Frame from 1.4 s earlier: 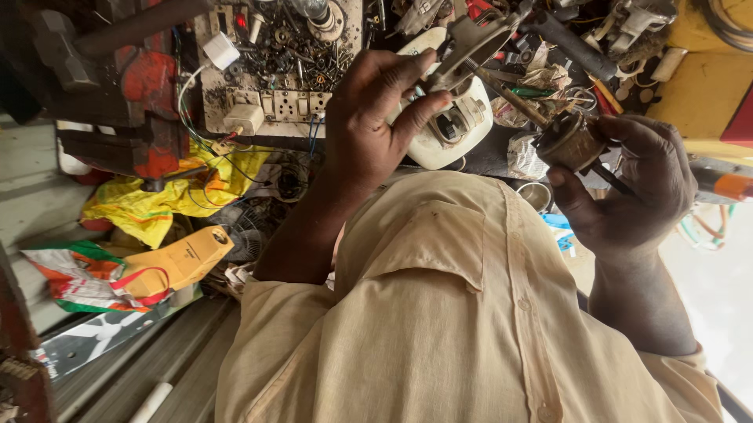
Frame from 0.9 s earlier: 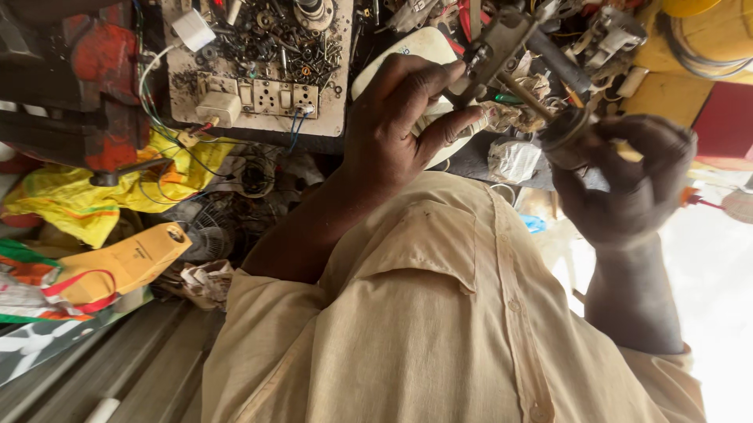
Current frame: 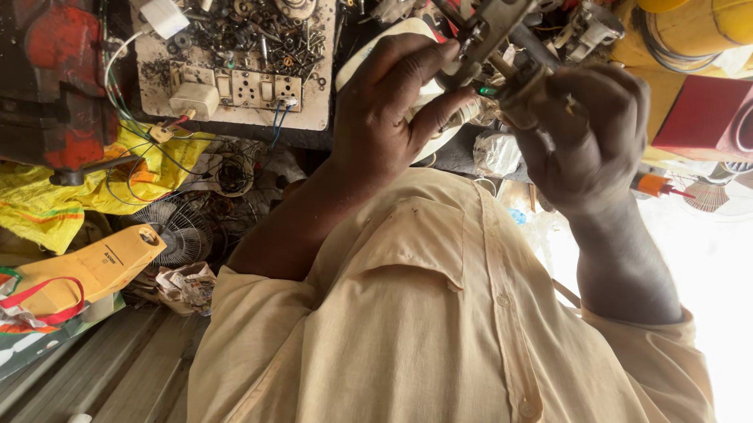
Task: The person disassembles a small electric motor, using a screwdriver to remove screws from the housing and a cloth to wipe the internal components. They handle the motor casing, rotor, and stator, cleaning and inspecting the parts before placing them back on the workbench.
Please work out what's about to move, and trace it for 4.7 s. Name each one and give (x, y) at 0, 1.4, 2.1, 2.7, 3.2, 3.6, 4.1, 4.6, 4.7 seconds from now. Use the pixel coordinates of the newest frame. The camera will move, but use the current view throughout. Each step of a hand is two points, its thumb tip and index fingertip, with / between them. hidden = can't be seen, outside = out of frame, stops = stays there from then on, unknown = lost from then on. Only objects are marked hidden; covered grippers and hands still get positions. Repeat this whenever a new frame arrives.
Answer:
motor rotor with steel shaft: (526, 94) (523, 113) (504, 104) (521, 106) (517, 73) (520, 115) (549, 163) (605, 102) (598, 92)
metal fan motor housing: (492, 33) (506, 67) (495, 63) (514, 66) (499, 18) (490, 14) outside outside outside
left hand: (470, 100)/(451, 43) (463, 126)/(433, 54) (456, 117)/(428, 58) (478, 119)/(449, 60) (465, 81)/(441, 33) (454, 66)/(438, 33) (458, 37)/(443, 6) outside outside
right hand: (506, 109)/(533, 98) (488, 106)/(538, 73) (471, 104)/(532, 67) (483, 104)/(537, 63) (497, 96)/(550, 56) (498, 138)/(556, 103) (547, 196)/(574, 161) (597, 109)/(624, 101) (589, 101)/(620, 88)

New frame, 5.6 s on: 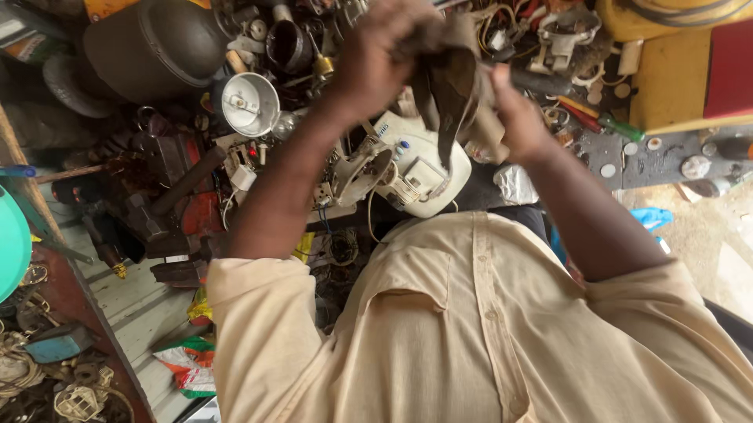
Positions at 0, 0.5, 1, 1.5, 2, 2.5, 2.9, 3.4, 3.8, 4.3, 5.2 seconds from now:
crumpled newspaper wrapper: (514, 183) (514, 183) (514, 183) (514, 183) (508, 195) (524, 180) (485, 247) (457, 269) (461, 278) (469, 274) (462, 256)
grey-brown cloth rag: (449, 76) (433, 46) (390, 59) (351, 71) (351, 71) hidden hidden hidden hidden hidden hidden
left hand: (418, 52)/(435, 30) (416, 56)/(406, 9) unknown
right hand: (498, 70)/(463, 86) (440, 21)/(437, 30) (542, 180)/(556, 132) (500, 215)/(522, 160) (490, 209)/(520, 167) (501, 192)/(534, 172) (480, 267)/(497, 228) (463, 284)/(461, 271) (467, 273)/(466, 268) (476, 251)/(474, 249) (473, 282)/(481, 273)

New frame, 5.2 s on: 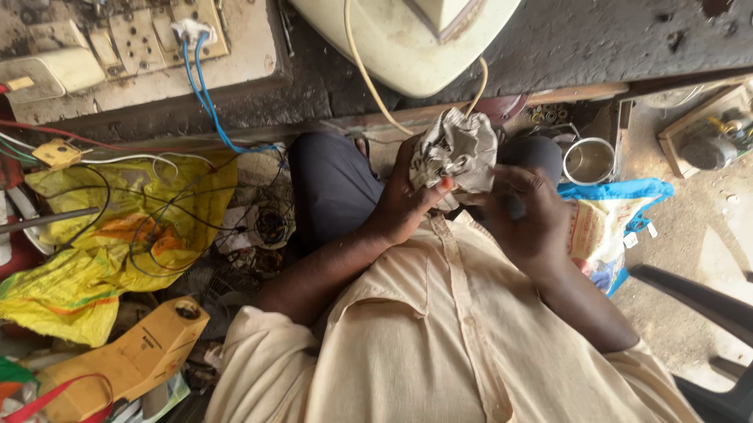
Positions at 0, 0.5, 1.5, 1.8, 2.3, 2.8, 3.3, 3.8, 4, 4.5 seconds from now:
stator with copper windings: hidden hidden (444, 184) (444, 182) (451, 184) (483, 188) (469, 195) (465, 216) (453, 232) (495, 191)
crumpled newspaper wrapper: (455, 156) (449, 151) (478, 160) (470, 160) (494, 151) (506, 119) (474, 134) (439, 142) (400, 135) (150, 256)
left hand: (446, 178)/(439, 134) (439, 173)/(428, 138) (404, 151)/(436, 154) (412, 158)/(432, 152) (415, 159)/(440, 150) (448, 161)/(460, 127) (424, 190)/(414, 173) (402, 179)/(397, 187) (348, 187)/(349, 182) (149, 284)/(77, 284)
right hand: (482, 198)/(502, 176) (473, 188)/(489, 167) (526, 181)/(556, 151) (504, 170)/(522, 154) (529, 162)/(568, 124) (465, 235)/(512, 153) (462, 235)/(506, 162) (467, 266)/(500, 179) (471, 278)/(490, 185) (497, 236)/(534, 149)

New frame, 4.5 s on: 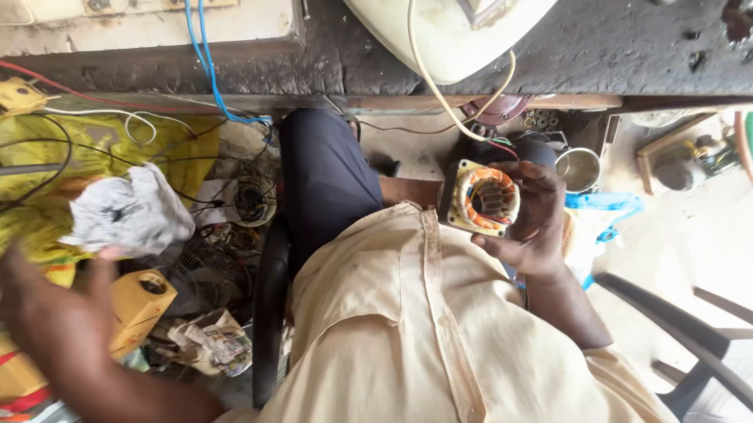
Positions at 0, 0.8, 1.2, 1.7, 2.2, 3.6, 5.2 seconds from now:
stator with copper windings: (482, 199) (503, 214) (520, 200) (502, 205) (496, 205) (584, 222) (578, 170)
crumpled newspaper wrapper: (127, 214) (219, 193) stops
left hand: (125, 243)/(48, 234) (483, 244)/(497, 227) (516, 232)/(520, 228) (499, 245)/(502, 239) (499, 246)/(507, 238) (522, 180)/(594, 118) (520, 171)/(596, 81)
right hand: (478, 241)/(525, 165) (476, 244)/(531, 188) (487, 238)/(547, 179) (483, 244)/(527, 179) (474, 252)/(512, 181) (561, 263)/(735, 287) (552, 194)/(683, 233)

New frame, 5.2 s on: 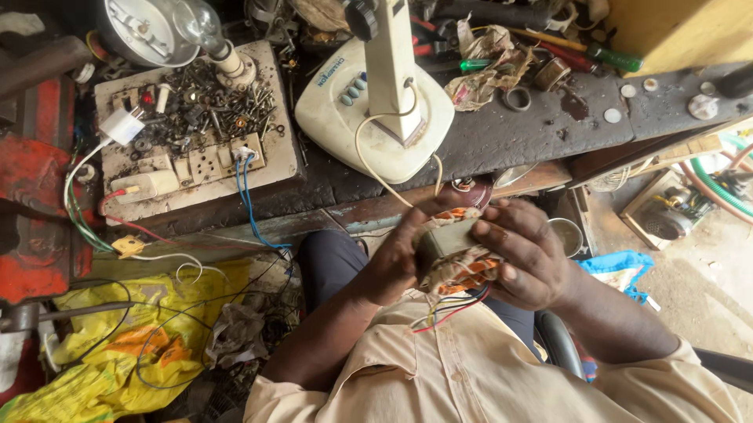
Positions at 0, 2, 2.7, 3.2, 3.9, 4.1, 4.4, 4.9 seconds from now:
motor rotor with steel shaft: (551, 73) (541, 224) (449, 275) (437, 273) (443, 273) (437, 276) stops
stator with copper windings: (456, 250) (467, 271) (460, 271) stops
left hand: (410, 260)/(452, 200) (481, 308)/(444, 231) (483, 305)/(441, 230) (483, 302)/(438, 230) (480, 305)/(439, 236) (480, 307)/(439, 238) (480, 302)/(440, 242) (478, 299)/(443, 243)
right hand: (469, 272)/(507, 265) (591, 213)/(640, 173) (511, 264)/(519, 224) (495, 268)/(498, 230) (496, 269)/(496, 235) (496, 276)/(500, 238) (497, 282)/(502, 256) (494, 294)/(496, 280)

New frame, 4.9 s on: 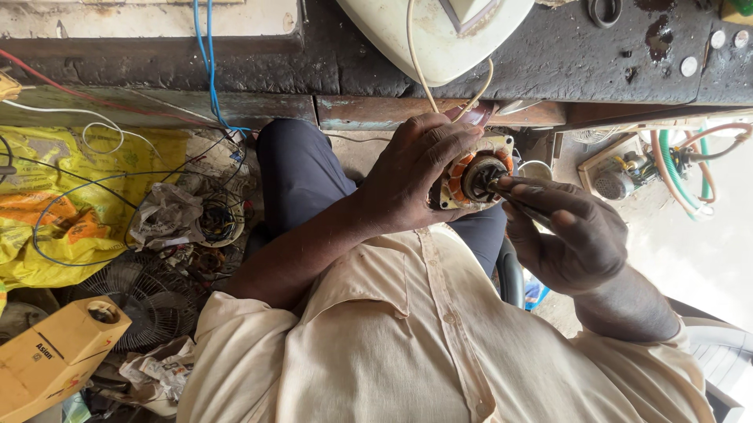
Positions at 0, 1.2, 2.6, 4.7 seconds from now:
motor rotor with steel shaft: (484, 179) (484, 180) (498, 183) (580, 177)
stator with copper windings: (474, 174) (476, 178) (487, 180) outside
left hand: (472, 210)/(477, 132) (475, 216)/(480, 132) (477, 221)/(492, 133) outside
right hand: (509, 215)/(563, 210) (503, 203)/(548, 184) (532, 211)/(599, 200) (641, 205)/(705, 209)

